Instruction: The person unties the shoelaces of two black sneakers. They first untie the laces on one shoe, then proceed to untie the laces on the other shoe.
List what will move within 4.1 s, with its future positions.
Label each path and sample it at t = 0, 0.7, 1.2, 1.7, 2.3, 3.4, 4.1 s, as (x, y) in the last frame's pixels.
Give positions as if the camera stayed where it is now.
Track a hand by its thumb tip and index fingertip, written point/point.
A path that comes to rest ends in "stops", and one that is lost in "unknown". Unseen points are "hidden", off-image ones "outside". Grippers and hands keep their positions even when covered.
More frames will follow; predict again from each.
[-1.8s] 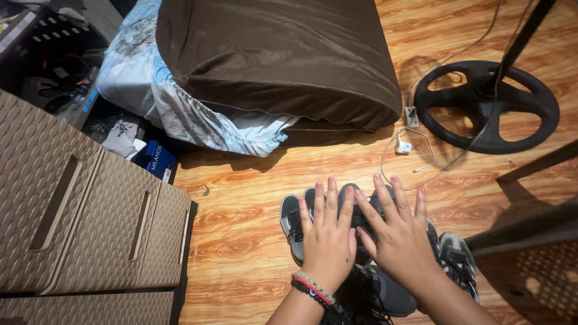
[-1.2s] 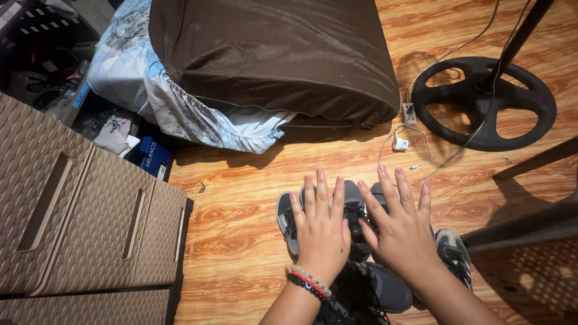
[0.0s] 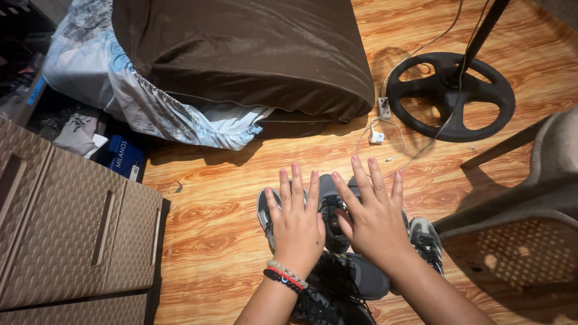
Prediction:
left hand: (320, 213)/(314, 171) (299, 205)/(291, 166) (280, 273)/(274, 254) (286, 248)/(283, 246) (290, 264)/(281, 252) (289, 273)/(279, 247) (311, 313)/(321, 277)
right hand: (336, 213)/(333, 174) (349, 213)/(345, 177) (312, 248)/(308, 241) (282, 236)/(285, 227) (288, 240)/(288, 239) (364, 266)/(360, 237) (407, 282)/(425, 251)

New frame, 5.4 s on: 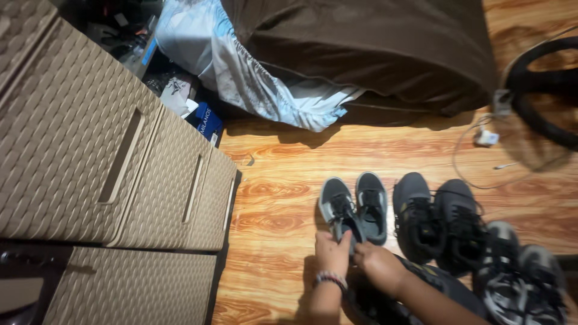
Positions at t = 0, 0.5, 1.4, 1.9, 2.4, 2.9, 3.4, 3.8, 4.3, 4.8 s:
black sneaker with white side stripe: (340, 215) (328, 211) (342, 177) (333, 169) (356, 170) (349, 167) (343, 170) (367, 177) stops
left hand: (347, 234)/(329, 236) (324, 234)/(316, 230) (317, 226)/(334, 216) (304, 212)/(325, 194) (321, 215)/(358, 201) (312, 213)/(342, 200) (305, 213)/(332, 193) (327, 215)/(355, 204) (331, 218)/(356, 204) (317, 217)/(351, 200)
right hand: (361, 266)/(362, 264) (351, 237)/(371, 223) (364, 230)/(366, 210) (379, 221)/(372, 193) (353, 243)/(357, 231) (391, 218)/(384, 216) (398, 214)/(393, 175) (376, 222)/(372, 204) (380, 215)/(382, 209) (410, 202)/(413, 172)

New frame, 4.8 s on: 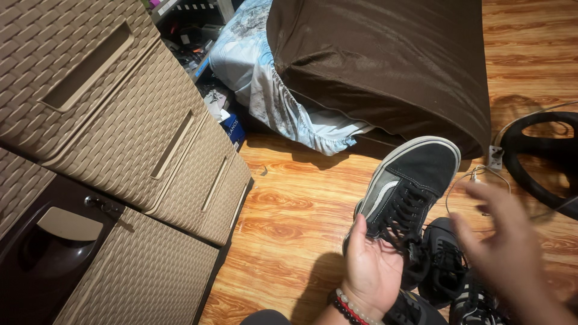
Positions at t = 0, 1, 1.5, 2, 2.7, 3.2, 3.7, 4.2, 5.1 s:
black sneaker with white side stripe: (406, 194) (381, 188) (374, 182) (373, 169) (389, 173) (388, 166) (436, 193) (404, 171) (407, 185)
left hand: (359, 212)/(396, 204) (338, 212)/(381, 209) (342, 206)/(365, 218) (342, 198)/(363, 192) (361, 202)/(382, 211) (362, 199)/(382, 199) (408, 220)/(431, 221) (363, 203)/(388, 193) (373, 208)/(401, 215)
right hand: (456, 218)/(465, 191) (396, 264)/(399, 260) (378, 255)/(380, 240) (446, 230)/(427, 245) (396, 239)/(401, 229) (409, 270)/(411, 258) (432, 265)/(420, 245) (413, 256)/(404, 221) (405, 258)/(402, 248)

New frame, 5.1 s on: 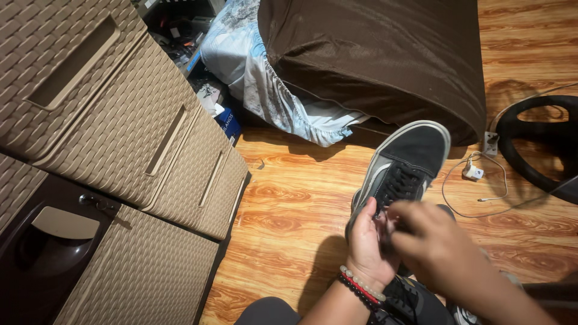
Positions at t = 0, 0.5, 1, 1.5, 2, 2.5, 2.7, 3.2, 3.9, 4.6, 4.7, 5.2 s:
black sneaker with white side stripe: (402, 176) (379, 165) (375, 164) (382, 178) (385, 180) (385, 185) (393, 183) (390, 176) (391, 180) (387, 174) (381, 173) (397, 181)
left hand: (369, 200)/(397, 207) (346, 195)/(370, 182) (343, 192)/(366, 183) (357, 199)/(380, 191) (372, 204)/(394, 198) (372, 204)/(396, 200) (377, 207)/(396, 202) (360, 197)/(384, 192) (367, 201)/(393, 194) (364, 197)/(388, 188) (360, 196)/(385, 190) (369, 201)/(390, 202)
right hand: (401, 248)/(398, 239) (410, 235)/(407, 216) (496, 215)/(467, 230) (397, 220)/(403, 211) (408, 213)/(408, 220) (438, 211)/(427, 213) (454, 226)/(435, 187) (395, 238)/(390, 215) (400, 232)/(393, 218) (392, 225)/(392, 218) (393, 223)/(391, 215) (412, 261)/(412, 255)

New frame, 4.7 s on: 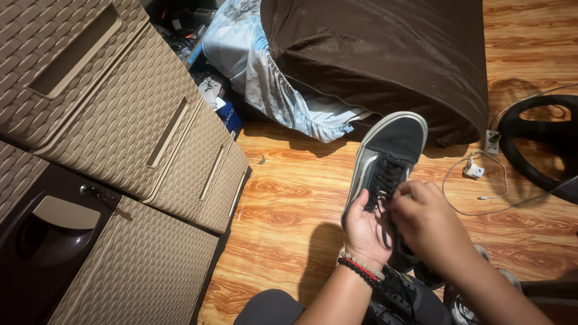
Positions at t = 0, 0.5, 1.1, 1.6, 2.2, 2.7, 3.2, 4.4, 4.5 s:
black sneaker with white side stripe: (387, 167) (402, 176) (400, 168) (398, 171) (410, 170) (406, 166) (388, 155) (375, 150) (382, 151)
left hand: (364, 190)/(389, 184) (373, 195)/(394, 197) (371, 192)/(395, 182) (366, 192)/(389, 182) (374, 197)/(404, 190) (369, 188)/(388, 181) (357, 186)/(377, 179) (343, 180)/(367, 166) (350, 182)/(374, 169)
right hand: (398, 217)/(396, 209) (415, 256)/(415, 250) (399, 206)/(403, 204) (504, 161)/(487, 156) (401, 214)/(401, 204) (413, 218)/(411, 217) (448, 236)/(442, 250) (430, 194)/(421, 207) (423, 199)/(421, 195)

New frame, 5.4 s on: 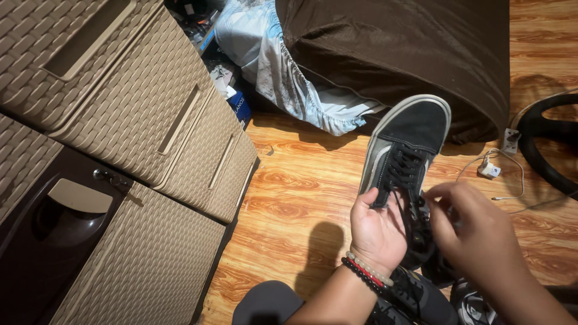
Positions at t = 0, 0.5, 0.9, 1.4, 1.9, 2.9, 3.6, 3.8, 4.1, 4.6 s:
black sneaker with white side stripe: (405, 155) (410, 170) (414, 166) (411, 162) (419, 155) (417, 154) (389, 141) (393, 142) (412, 151) (411, 157)
left hand: (374, 189)/(389, 185) (393, 197)/(413, 188) (387, 191)/(399, 183) (383, 190)/(401, 184) (393, 189)/(411, 181) (386, 194)/(405, 184) (358, 177)/(371, 164) (364, 179)/(379, 166) (382, 187)/(406, 180) (380, 192)/(406, 179)
right hand: (430, 209)/(431, 198) (420, 203)/(431, 198) (445, 200)/(438, 188) (411, 214)/(414, 200) (460, 165)/(439, 160) (414, 181)/(408, 176) (492, 262)/(485, 252) (463, 207)/(466, 196) (418, 185)/(423, 174) (413, 196)/(416, 183)

